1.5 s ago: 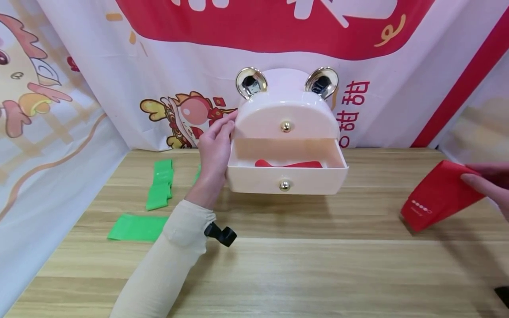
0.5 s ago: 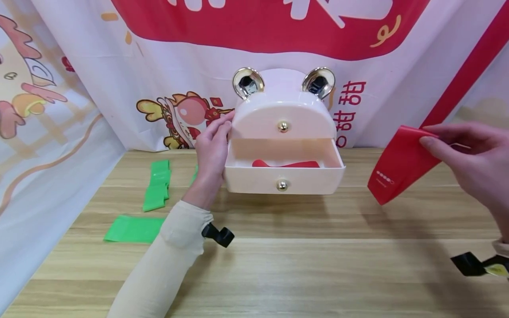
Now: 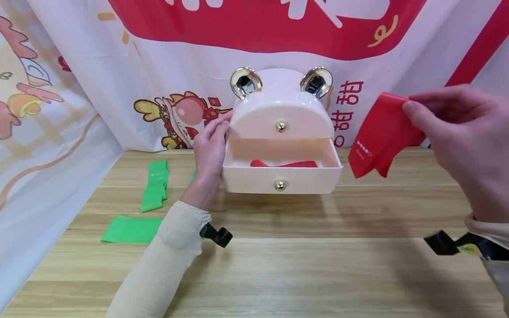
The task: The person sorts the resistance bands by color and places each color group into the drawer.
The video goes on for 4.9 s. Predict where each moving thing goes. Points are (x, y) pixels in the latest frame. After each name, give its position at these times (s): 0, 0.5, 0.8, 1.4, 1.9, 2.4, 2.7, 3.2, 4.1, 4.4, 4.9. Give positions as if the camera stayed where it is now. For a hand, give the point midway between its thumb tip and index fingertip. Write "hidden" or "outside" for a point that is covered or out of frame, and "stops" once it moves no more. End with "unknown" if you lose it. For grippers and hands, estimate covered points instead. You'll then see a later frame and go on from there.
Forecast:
red resistance band: (383, 133) (359, 110) (337, 108) (326, 133) (308, 143) (289, 146) (285, 150) (271, 154) (256, 163) (277, 162) (277, 162)
right hand: (408, 99) (390, 64) (364, 65) (339, 102) (315, 126) (285, 140) (277, 143) (264, 150) (246, 163) (244, 164) (274, 160)

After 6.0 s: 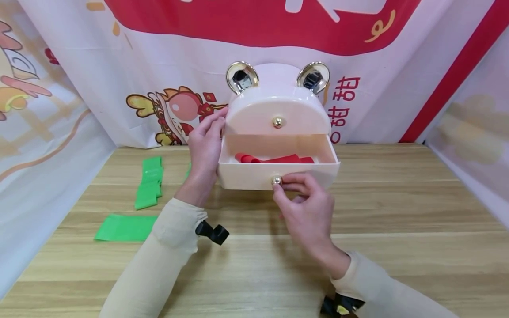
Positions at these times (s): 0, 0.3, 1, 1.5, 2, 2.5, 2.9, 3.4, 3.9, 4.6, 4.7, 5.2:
white middle drawer with gold knob: (278, 174) (277, 172) (276, 154) (275, 148) stops
left hand: (221, 112) (221, 112) (220, 112) (221, 112) (220, 112) (221, 113) (220, 113) (218, 117) (239, 162) (271, 176) (271, 176) (272, 172)
right hand: (272, 184) (273, 180) (272, 160) (271, 154) (271, 152) (271, 152) (291, 129) (315, 100) (309, 102) stops

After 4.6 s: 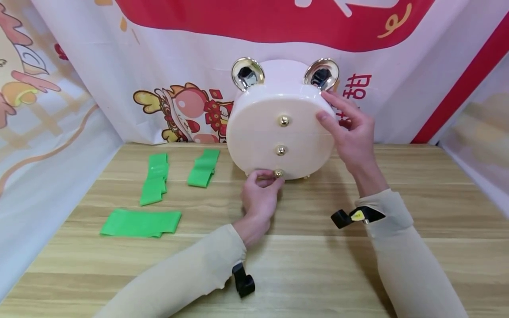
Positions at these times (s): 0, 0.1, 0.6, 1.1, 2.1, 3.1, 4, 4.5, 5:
white bottom drawer with gold knob: (279, 170) (279, 170) (281, 171) (281, 171) (282, 172) (282, 186) (280, 193) stops
left hand: (276, 176) (277, 175) (277, 172) (277, 173) (278, 174) (279, 192) (276, 200) (255, 195) (201, 177)

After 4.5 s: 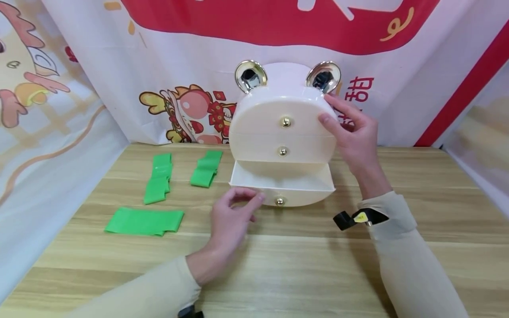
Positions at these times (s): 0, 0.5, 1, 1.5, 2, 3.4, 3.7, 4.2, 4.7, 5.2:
green resistance band: (207, 169) (207, 169) (207, 169) (207, 169) (210, 165) (206, 148) (210, 143) (244, 153) (259, 171) (266, 176)
left hand: (257, 195) (204, 177) (204, 177) (202, 181) (201, 169) (195, 137) (200, 133) (234, 143) (254, 164) (260, 174)

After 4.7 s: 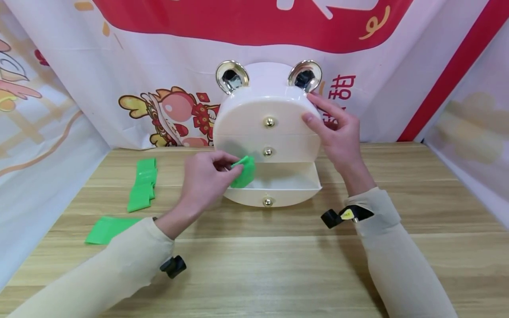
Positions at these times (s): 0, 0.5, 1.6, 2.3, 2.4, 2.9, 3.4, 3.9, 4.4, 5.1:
green resistance band: (243, 172) (252, 178) (249, 182) stops
green resistance band: (143, 185) (143, 185) (143, 185) (143, 185) (143, 185) (143, 185) (145, 181) (145, 172) (161, 163) (195, 154)
left hand: (239, 165) (246, 175) (225, 168) (143, 183) (143, 188) (145, 198) (142, 194) (137, 163) (141, 145) (178, 128)

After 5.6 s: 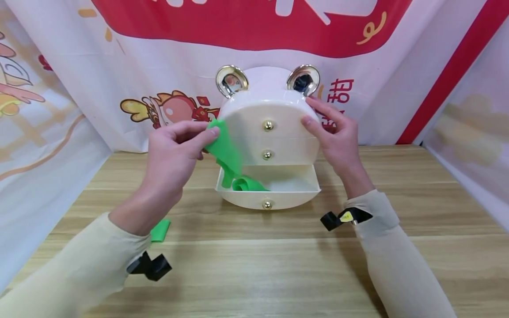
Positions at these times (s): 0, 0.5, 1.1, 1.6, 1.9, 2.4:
green resistance band: (225, 152) (245, 163) (259, 175) (271, 177) (276, 183) (276, 183)
left hand: (214, 126) (238, 142) (258, 159) (272, 168) (276, 166) (247, 162)

